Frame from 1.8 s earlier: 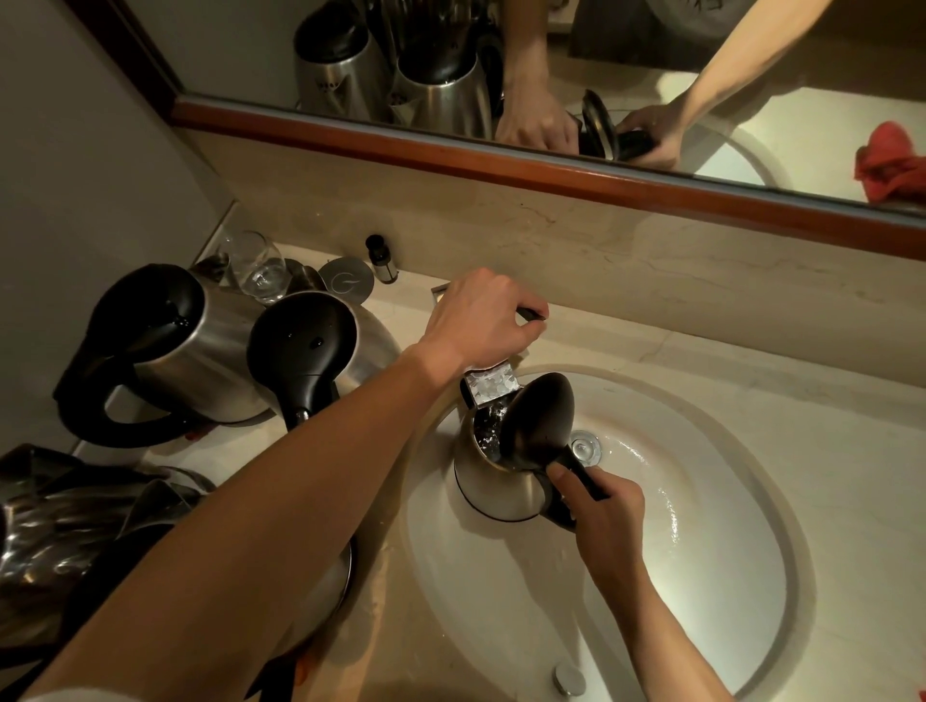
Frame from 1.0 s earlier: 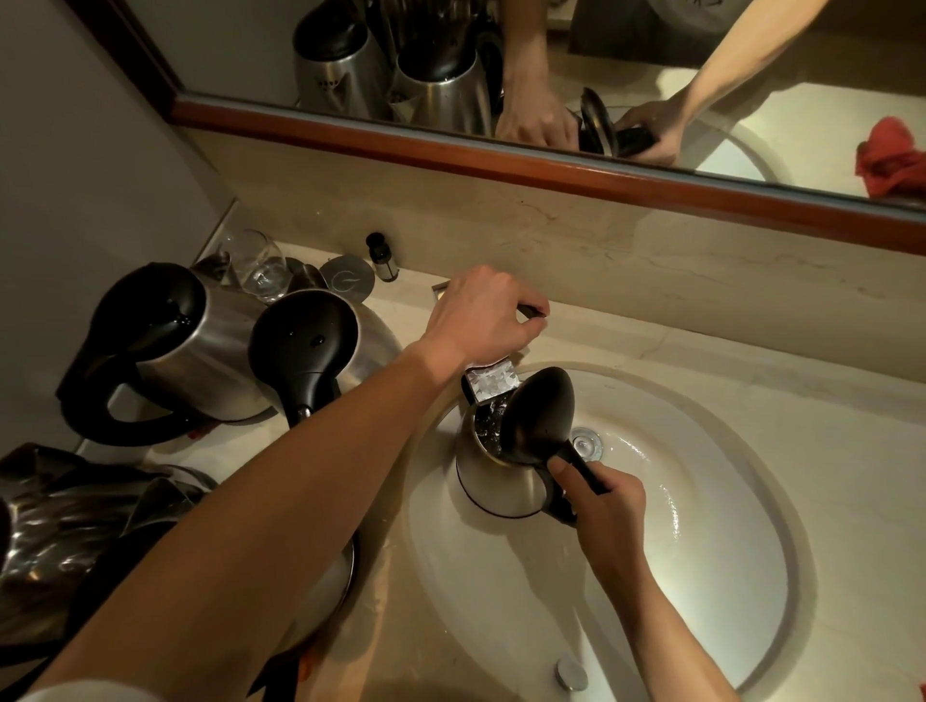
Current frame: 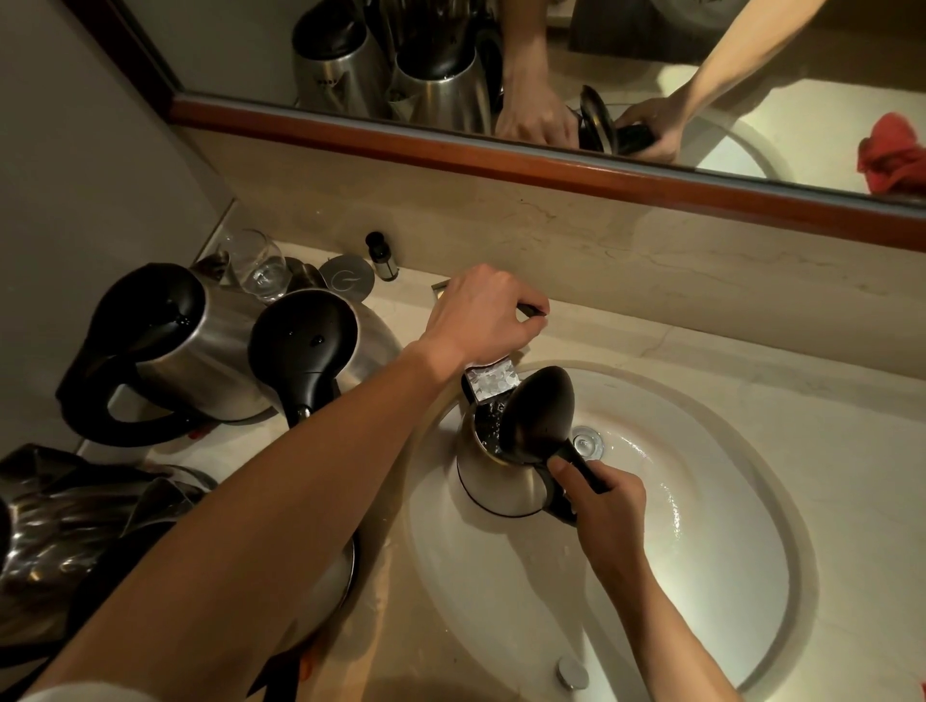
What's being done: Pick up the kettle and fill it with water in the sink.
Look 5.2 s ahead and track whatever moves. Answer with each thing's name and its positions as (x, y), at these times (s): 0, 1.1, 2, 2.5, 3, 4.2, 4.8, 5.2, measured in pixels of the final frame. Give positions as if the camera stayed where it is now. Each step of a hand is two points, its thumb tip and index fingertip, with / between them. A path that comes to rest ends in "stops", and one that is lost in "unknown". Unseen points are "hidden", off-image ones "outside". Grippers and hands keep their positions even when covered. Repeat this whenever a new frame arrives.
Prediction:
right hand: (546, 464)/(575, 505) (560, 470)/(582, 504) (555, 472)/(582, 509) (563, 468)/(586, 501) (555, 464)/(587, 499) (557, 459)/(591, 493) (558, 462)/(581, 497) (562, 464)/(583, 499)

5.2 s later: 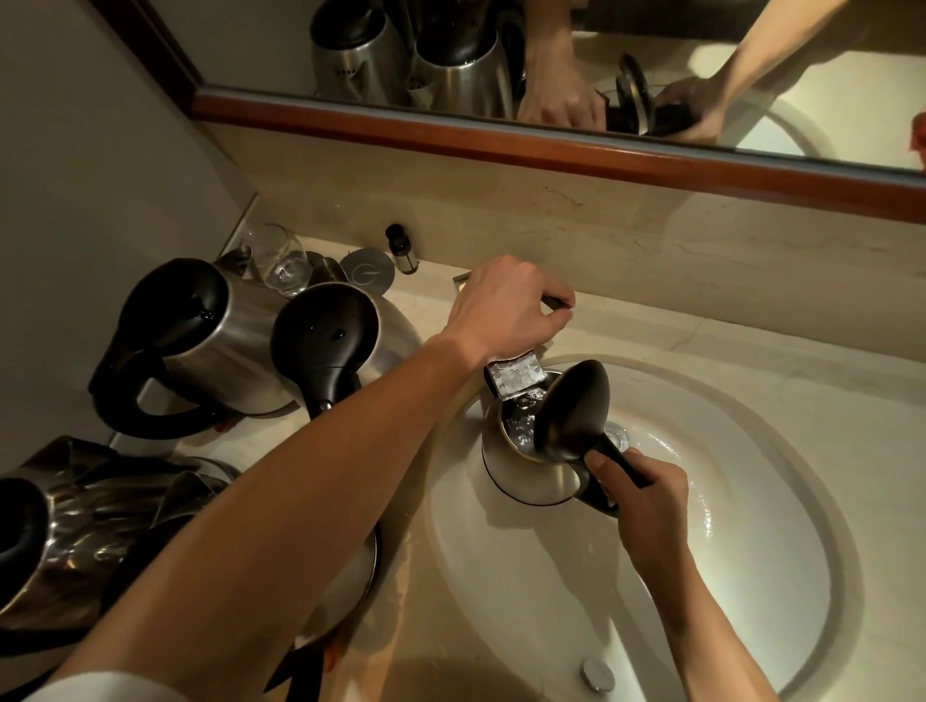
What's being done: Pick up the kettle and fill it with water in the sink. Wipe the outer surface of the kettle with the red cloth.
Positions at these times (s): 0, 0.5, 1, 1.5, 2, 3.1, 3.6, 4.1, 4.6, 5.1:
steel kettle with black lid: (540, 439) (540, 438) (537, 437) (537, 437) (539, 435) (536, 437) (542, 435) (575, 449) (707, 510) outside
chrome faucet lever: (554, 301) (556, 303) (555, 302) (554, 301) (554, 302) (553, 302) (549, 305) (549, 303) (535, 306) (535, 306)
left hand: (566, 298)/(571, 296) (566, 298)/(572, 299) (567, 297)/(574, 296) (564, 298)/(571, 298) (564, 298)/(572, 298) (567, 299)/(572, 299) (571, 303)/(568, 308) (579, 299)/(570, 309) (709, 369)/(701, 367) unknown
right hand: (589, 460)/(611, 497) (584, 459)/(616, 496) (591, 459)/(623, 497) (590, 457)/(624, 496) (592, 455)/(622, 494) (584, 455)/(608, 497) (588, 457)/(620, 495) (620, 474)/(648, 524) (792, 564)/(833, 629) outside

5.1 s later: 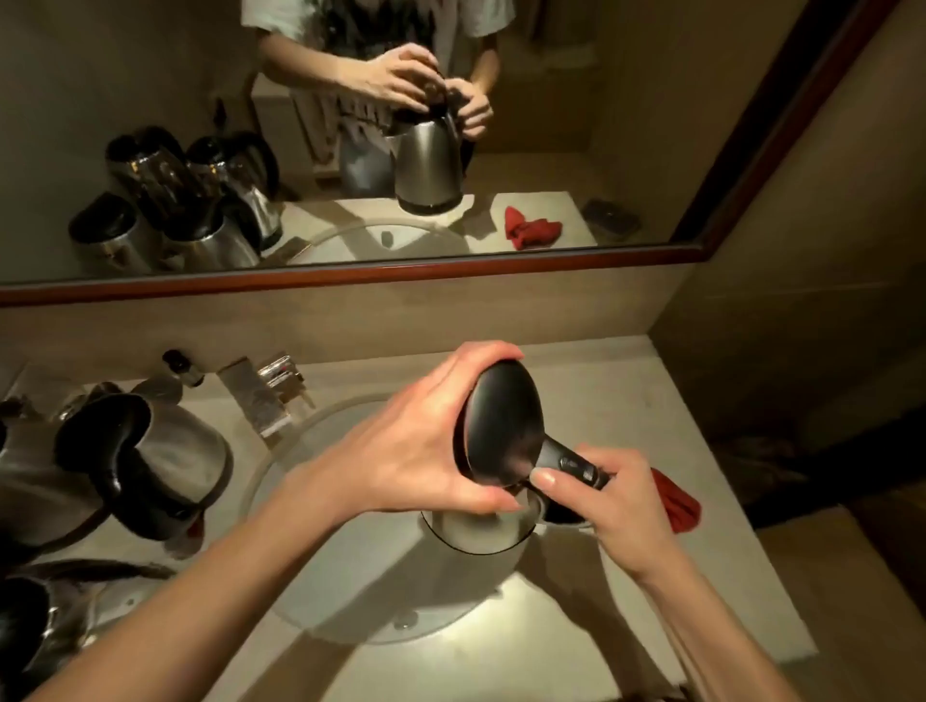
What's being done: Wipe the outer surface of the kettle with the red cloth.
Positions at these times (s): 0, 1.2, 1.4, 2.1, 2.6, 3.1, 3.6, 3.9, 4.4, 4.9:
steel kettle with black lid: (492, 470) (619, 504) (638, 508) (790, 499) (799, 546) (791, 528) (701, 468) (781, 502) (725, 469) (672, 455)
red cloth: (676, 502) hidden hidden (649, 539) (620, 515) (670, 456) outside (749, 481) (654, 410) (597, 461)
left hand: (521, 502)/(522, 352) (795, 534)/(787, 435) (820, 513)/(815, 434) (702, 516)/(695, 518) (632, 486)/(636, 474) (710, 446)/(715, 428) outside (759, 477)/(765, 436) (697, 381)/(693, 415) (589, 455)/(593, 456)
right hand: (537, 474)/(566, 504) (871, 571)/(838, 595) (885, 558)/(880, 598) outside outside outside outside outside/(913, 526) outside/(893, 473) (885, 446)/(797, 472)

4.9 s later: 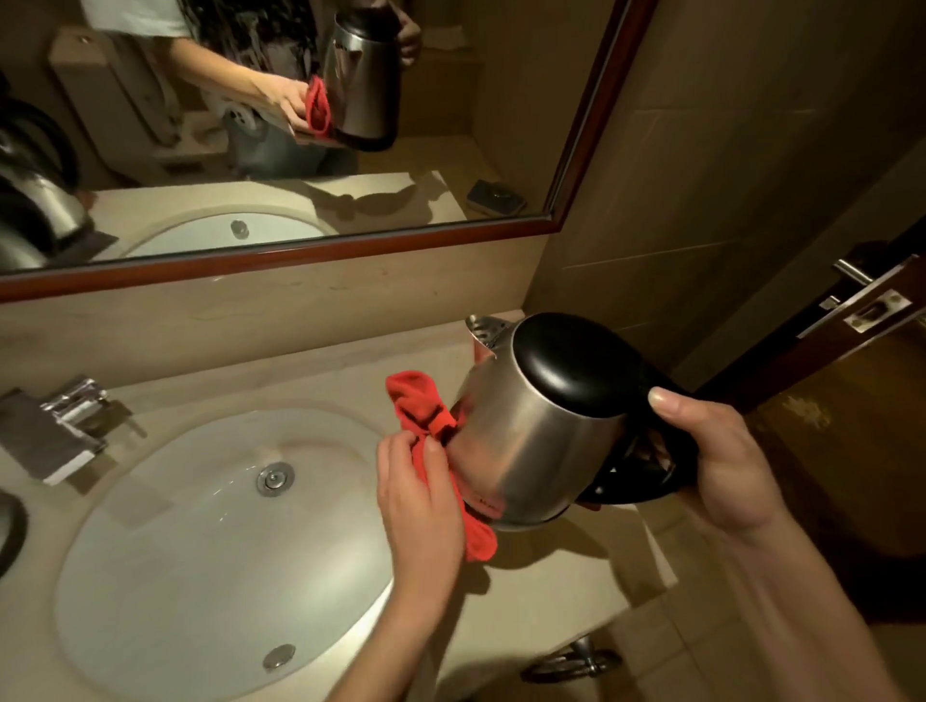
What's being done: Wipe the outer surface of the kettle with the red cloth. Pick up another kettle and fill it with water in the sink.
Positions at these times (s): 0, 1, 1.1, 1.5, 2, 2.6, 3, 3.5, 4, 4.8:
steel kettle with black lid: (550, 423) (517, 370) (518, 364) (521, 341) (519, 330) stops
steel kettle with black lid: (10, 533) (10, 533) (10, 533) (10, 533) (10, 533) (10, 533) (10, 533) (10, 533) outside outside
red cloth: (437, 449) (472, 363) (469, 367) (464, 370) (457, 370) (446, 412) (431, 395) (442, 418) stops
left hand: (428, 443)/(437, 443) (476, 344)/(463, 362) (471, 344)/(458, 364) (462, 345)/(446, 368) (449, 340)/(455, 347) (443, 400)/(446, 390) (370, 438)/(381, 419) (154, 506)/(157, 496) outside outside
right hand: (665, 395)/(622, 427) (558, 349)/(566, 377) (556, 341)/(561, 370) (558, 314)/(557, 344) (555, 307)/(554, 328) (455, 388)/(433, 389) (442, 395)/(434, 377) (225, 527)/(207, 523) outside outside

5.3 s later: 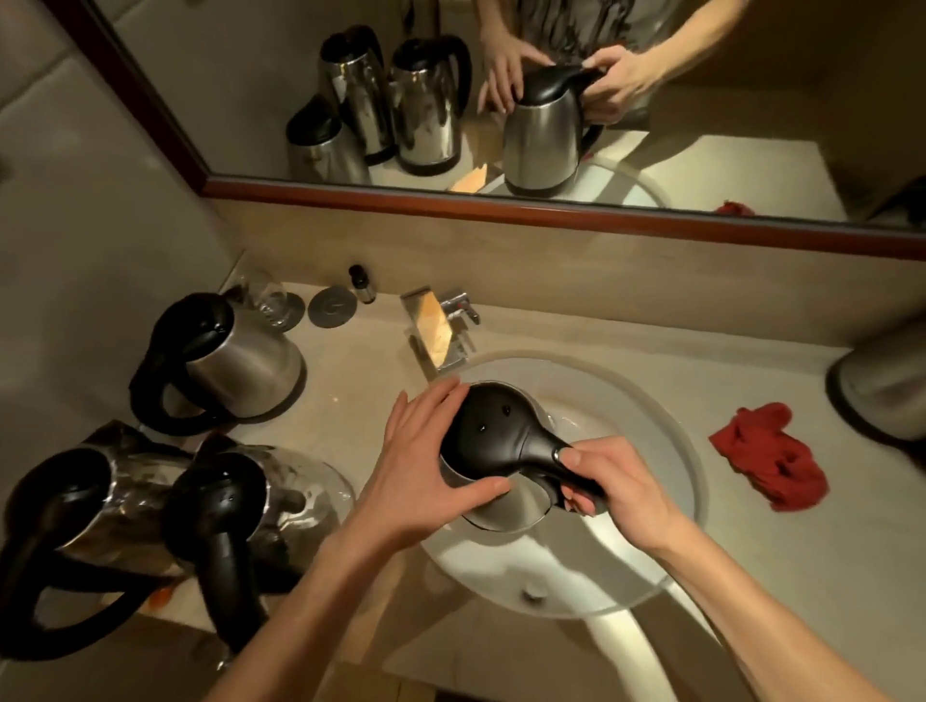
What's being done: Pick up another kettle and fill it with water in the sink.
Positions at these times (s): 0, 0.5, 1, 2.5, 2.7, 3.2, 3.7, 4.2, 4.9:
steel kettle with black lid: (499, 453) (566, 464) (576, 462) (497, 405) (492, 404) (482, 418) stops
left hand: (511, 477)/(474, 375) (577, 495)/(556, 389) (577, 475)/(604, 395) (482, 317)/(481, 311) (481, 316)/(484, 309) (482, 313)/(484, 309) (486, 310)/(484, 304) (487, 305)/(484, 298) (486, 303)/(485, 297)
right hand: (561, 445)/(576, 502) (635, 472)/(646, 524) (623, 433)/(617, 493) (507, 407)/(526, 452) (507, 413)/(516, 450) (496, 427)/(508, 466) (489, 423)/(511, 465) stops

